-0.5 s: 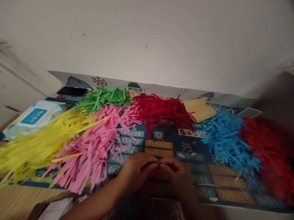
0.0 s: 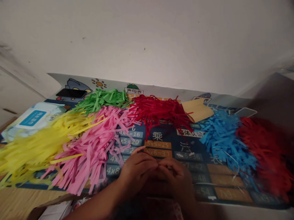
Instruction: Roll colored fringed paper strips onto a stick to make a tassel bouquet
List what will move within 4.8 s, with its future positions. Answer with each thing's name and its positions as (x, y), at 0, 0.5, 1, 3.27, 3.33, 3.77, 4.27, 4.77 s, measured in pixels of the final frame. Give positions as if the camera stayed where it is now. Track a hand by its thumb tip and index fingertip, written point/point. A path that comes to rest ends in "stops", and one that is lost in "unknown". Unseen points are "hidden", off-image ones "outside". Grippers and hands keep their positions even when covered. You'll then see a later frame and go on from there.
red fringed paper strip: (155, 177) (157, 174) (153, 167) (151, 178) (148, 196) (123, 209) (130, 184) (130, 184)
thin white flexible stick: (235, 166) (235, 166) (222, 170) (158, 170) (176, 167) hidden hidden hidden
left hand: (154, 166)/(159, 168) (158, 163)/(161, 164) (151, 165)/(152, 166) (153, 172)/(153, 171) (155, 179)/(155, 180) (135, 180)/(136, 183) (103, 146)/(106, 142) (83, 164)/(97, 157)
right hand: (160, 166)/(158, 168) (162, 163)/(160, 166) (221, 148)/(217, 146) (169, 160)/(166, 164) (175, 158)/(172, 163) unknown

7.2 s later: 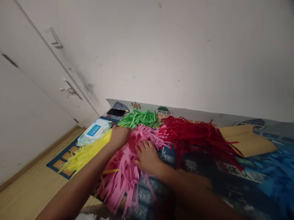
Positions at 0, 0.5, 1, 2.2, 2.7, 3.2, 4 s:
pink fringed paper strip: (132, 136) (130, 78) (183, 158) (189, 177) (190, 178) (193, 189) (191, 184)
left hand: (129, 132)/(129, 135) (125, 75)/(120, 80) (168, 171)/(178, 164) (184, 190)/(184, 186) (181, 179)/(186, 179) (185, 202)/(190, 192) (185, 202)/(190, 189)
right hand: (133, 161)/(136, 148) (135, 158)/(138, 152) (202, 154)/(190, 151) (201, 193)/(202, 178) (184, 211)/(182, 187) unknown

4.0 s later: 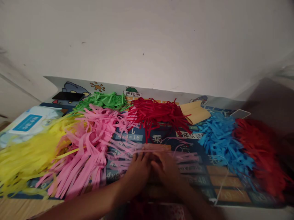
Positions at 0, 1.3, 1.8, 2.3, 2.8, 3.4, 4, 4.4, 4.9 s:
pink fringed paper strip: (155, 154) (150, 151) (157, 150) (151, 148) (150, 146) (149, 147) (151, 144) (151, 147) (150, 147)
left hand: (150, 170)/(154, 158) (142, 145)/(139, 147) (143, 149)/(144, 149) (140, 151)/(143, 149) (141, 145)/(140, 149) (140, 143)/(136, 148) (145, 146)/(144, 149) (142, 148)/(143, 148) (139, 144)/(138, 148)
right hand: (153, 163)/(151, 154) (157, 147)/(159, 150) (168, 142)/(169, 140) (160, 155)/(156, 148) (160, 144)/(161, 147) (159, 144)/(162, 148) (158, 144)/(158, 146) (159, 147)/(160, 149) (160, 146)/(162, 147)

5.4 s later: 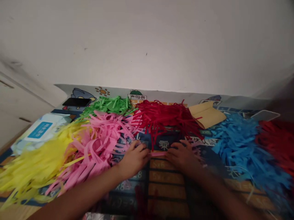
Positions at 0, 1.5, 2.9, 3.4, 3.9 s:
pink fringed paper strip: (158, 154) (159, 155) hidden (151, 177) (154, 185)
left hand: (150, 157)/(151, 157) (155, 158)/(158, 160) unknown
right hand: (167, 154)/(165, 155) (163, 159)/(164, 161) (207, 146)/(204, 146) (190, 160)/(187, 160) (167, 178)/(169, 180)

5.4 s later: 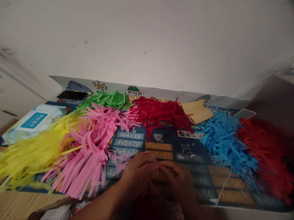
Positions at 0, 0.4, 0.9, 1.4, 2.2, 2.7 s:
thin white flexible stick: (225, 183) (225, 183) (225, 183) (225, 183) (228, 176) (160, 161)
pink fringed paper strip: (155, 172) (159, 168) (166, 168) (169, 169) (156, 171) (152, 175)
left hand: (156, 168)/(160, 170) (158, 165)/(162, 165) (166, 162)/(170, 164) (169, 164)/(171, 165) (165, 161)/(163, 156) (156, 161)/(152, 160)
right hand: (161, 166)/(157, 166) (164, 165)/(159, 166) (171, 164)/(167, 164) (171, 165)/(168, 165) (231, 154)/(227, 154) (161, 164)/(162, 172)

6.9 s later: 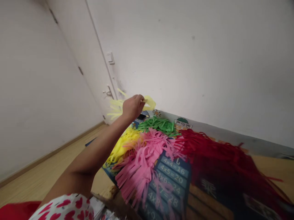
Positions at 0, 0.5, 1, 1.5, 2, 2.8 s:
yellow fringed paper strip: (140, 103) (207, 173) (212, 211) (211, 208) (215, 214) (205, 199)
left hand: (143, 102)/(143, 100) (199, 184)/(214, 180) outside/(211, 218) (190, 211)/(200, 206) (193, 219)/(200, 208) (195, 186)/(191, 188)

